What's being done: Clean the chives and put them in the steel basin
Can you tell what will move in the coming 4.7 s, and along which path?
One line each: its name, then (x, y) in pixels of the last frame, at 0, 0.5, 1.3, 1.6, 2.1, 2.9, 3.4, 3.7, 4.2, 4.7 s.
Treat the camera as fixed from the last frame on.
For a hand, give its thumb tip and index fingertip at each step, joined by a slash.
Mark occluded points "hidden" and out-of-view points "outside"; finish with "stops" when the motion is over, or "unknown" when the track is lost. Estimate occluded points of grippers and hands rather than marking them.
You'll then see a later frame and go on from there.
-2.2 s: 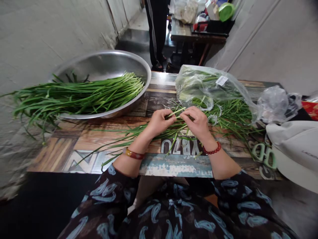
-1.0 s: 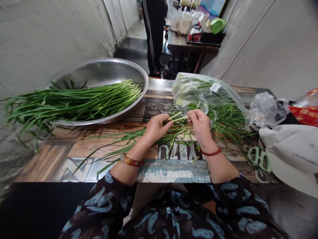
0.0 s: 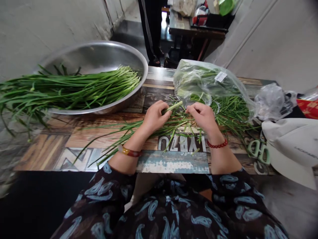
small bunch of chives: (147, 121) (145, 122) (146, 123) (146, 123) (145, 123) (146, 123) (145, 122) (145, 123) (147, 125) (163, 117)
left hand: (170, 112)/(168, 115) (172, 111)/(171, 118) (178, 118)/(172, 122) (177, 118)/(171, 121) (176, 117)/(170, 119) (174, 114)/(170, 118) (174, 112)/(170, 116) (177, 113)/(174, 117) (179, 120)/(172, 124) (171, 111)/(174, 101)
right hand: (187, 108)/(185, 113) (182, 122)/(181, 123) (177, 116)/(177, 104) (182, 112)/(182, 101) (190, 105)/(187, 103) (178, 113)/(178, 114) (190, 102)/(188, 109) (181, 110)/(180, 109) (180, 110)/(180, 111) (195, 100)/(195, 102)

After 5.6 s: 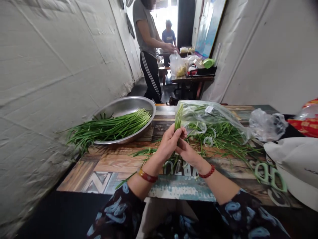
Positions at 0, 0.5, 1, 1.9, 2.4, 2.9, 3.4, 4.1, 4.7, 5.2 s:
small bunch of chives: (177, 136) (155, 133) (97, 64) (125, 124) hidden hidden hidden hidden hidden hidden
thick bundle of chives: hidden hidden hidden hidden hidden hidden (219, 132) (209, 130) (209, 128) (210, 131)
clear plastic bag of chives: (206, 116) (206, 116) (206, 116) (206, 116) (206, 116) (207, 113) (213, 115) stops
left hand: (183, 129)/(183, 133) (149, 106)/(150, 114) (106, 59)/(109, 61) (142, 117)/(142, 110) (184, 127)/(186, 124) (188, 126)/(190, 126) (189, 117)/(188, 117) (190, 125)/(191, 125) (183, 124)/(183, 123) (184, 131)/(184, 125)
right hand: (172, 147)/(169, 140) (172, 146)/(175, 152) (173, 146)/(177, 152) (172, 147)/(172, 152) (187, 129)/(184, 131) (191, 126)/(186, 125) (195, 127)/(191, 126) (180, 140)/(175, 138) (194, 127)/(188, 125) (190, 130)/(188, 125)

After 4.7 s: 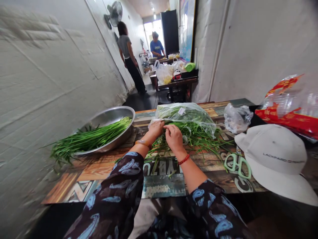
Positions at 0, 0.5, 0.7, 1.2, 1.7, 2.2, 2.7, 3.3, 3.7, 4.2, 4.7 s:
thick bundle of chives: (185, 129) (185, 132) (184, 133) (169, 136) (149, 135) (137, 139) (134, 153) (134, 154) (136, 152) (134, 148) (135, 148)
clear plastic binding band: hidden hidden hidden (151, 136) (140, 132) (162, 136) (154, 146) (157, 146) (159, 146) (152, 133) (150, 133)
left hand: (163, 128)/(164, 127) (163, 135)/(163, 129) (162, 135)/(160, 130) (153, 145)/(149, 133) (150, 138)/(145, 126) (147, 141)/(153, 130) (150, 153)/(149, 140) (152, 148)/(152, 136) (151, 152)/(155, 136) (151, 141)/(152, 134) (148, 141)/(150, 135)
right hand: (168, 130)/(163, 128) (165, 133)/(163, 129) (164, 135)/(162, 126) (160, 140)/(155, 129) (153, 143)/(152, 130) (170, 126)/(169, 124) (161, 146)/(158, 139) (163, 136)/(161, 135) (165, 131)/(165, 130) (158, 135)/(158, 134) (153, 136)/(158, 130)

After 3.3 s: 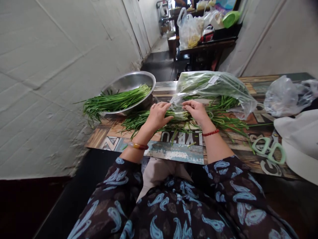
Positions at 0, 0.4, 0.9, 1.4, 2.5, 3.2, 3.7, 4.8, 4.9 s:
clear plastic binding band: (176, 115) (178, 116) (174, 101) (172, 101) (175, 103) (185, 115) (198, 109) (184, 115) (185, 114)
left hand: (172, 117)/(172, 105) (169, 121)/(174, 105) (171, 109)/(172, 102) (169, 108)/(171, 103) (171, 111)/(173, 103) (171, 120)/(178, 115) (172, 122)/(178, 118) (177, 123)/(178, 115) (178, 123)/(178, 116)
right hand: (184, 106)/(182, 105) (188, 99)/(187, 99) (181, 103)/(180, 103) (176, 103)/(180, 98) (177, 106)/(179, 111) (195, 97)/(197, 101) (219, 91)/(218, 96) (179, 119)/(183, 118) (178, 120)/(183, 119)

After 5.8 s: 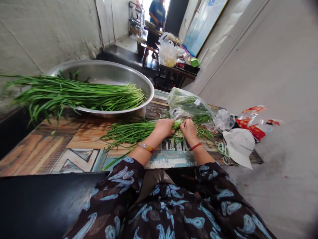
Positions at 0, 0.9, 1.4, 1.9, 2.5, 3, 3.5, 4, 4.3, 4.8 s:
thick bundle of chives: (147, 130) (145, 129) (145, 126) (145, 126) (145, 128) (149, 127) (152, 127) (149, 125) stops
clear plastic binding band: (181, 124) (179, 124) (182, 123) (191, 129) (202, 136) stops
left hand: (174, 130)/(171, 125) (172, 132)/(172, 125) (173, 131)/(174, 126) (173, 126)/(171, 117) (164, 136)/(167, 121) (158, 130)/(167, 119) (161, 131)/(162, 124) (157, 139)/(161, 131) (159, 133)/(163, 127) (175, 117)/(176, 117)
right hand: (184, 124)/(183, 124) (184, 124)/(183, 125) (185, 122)/(183, 125) (200, 122)/(197, 120) (173, 133)/(171, 119) (180, 131)/(175, 121) (193, 139)/(188, 137) (170, 144)/(165, 136) (176, 137)/(171, 134) (182, 124)/(180, 126)

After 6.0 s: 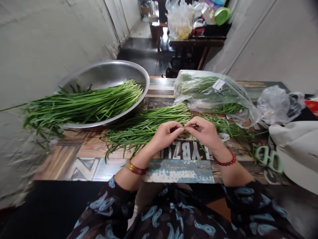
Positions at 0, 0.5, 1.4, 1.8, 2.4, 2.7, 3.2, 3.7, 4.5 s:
a few chive stalks: (161, 134) (160, 132) (159, 132) (162, 132) (162, 132) (162, 132) (161, 131) (151, 125) (161, 133)
left hand: (184, 129)/(184, 133) (182, 128)/(179, 134) (181, 125)/(178, 132) (181, 127)/(179, 133) (181, 127)/(179, 133) (182, 128)/(180, 133) (181, 126)/(179, 131) (166, 114)/(168, 119) (182, 129)/(181, 133)
right hand: (186, 128)/(186, 129) (190, 122)/(189, 120) (196, 118)/(193, 121) (186, 125)/(186, 127) (187, 124)/(188, 125) (185, 125)/(185, 128) (198, 115)/(194, 124) (186, 130)/(188, 129) (190, 121)/(189, 130)

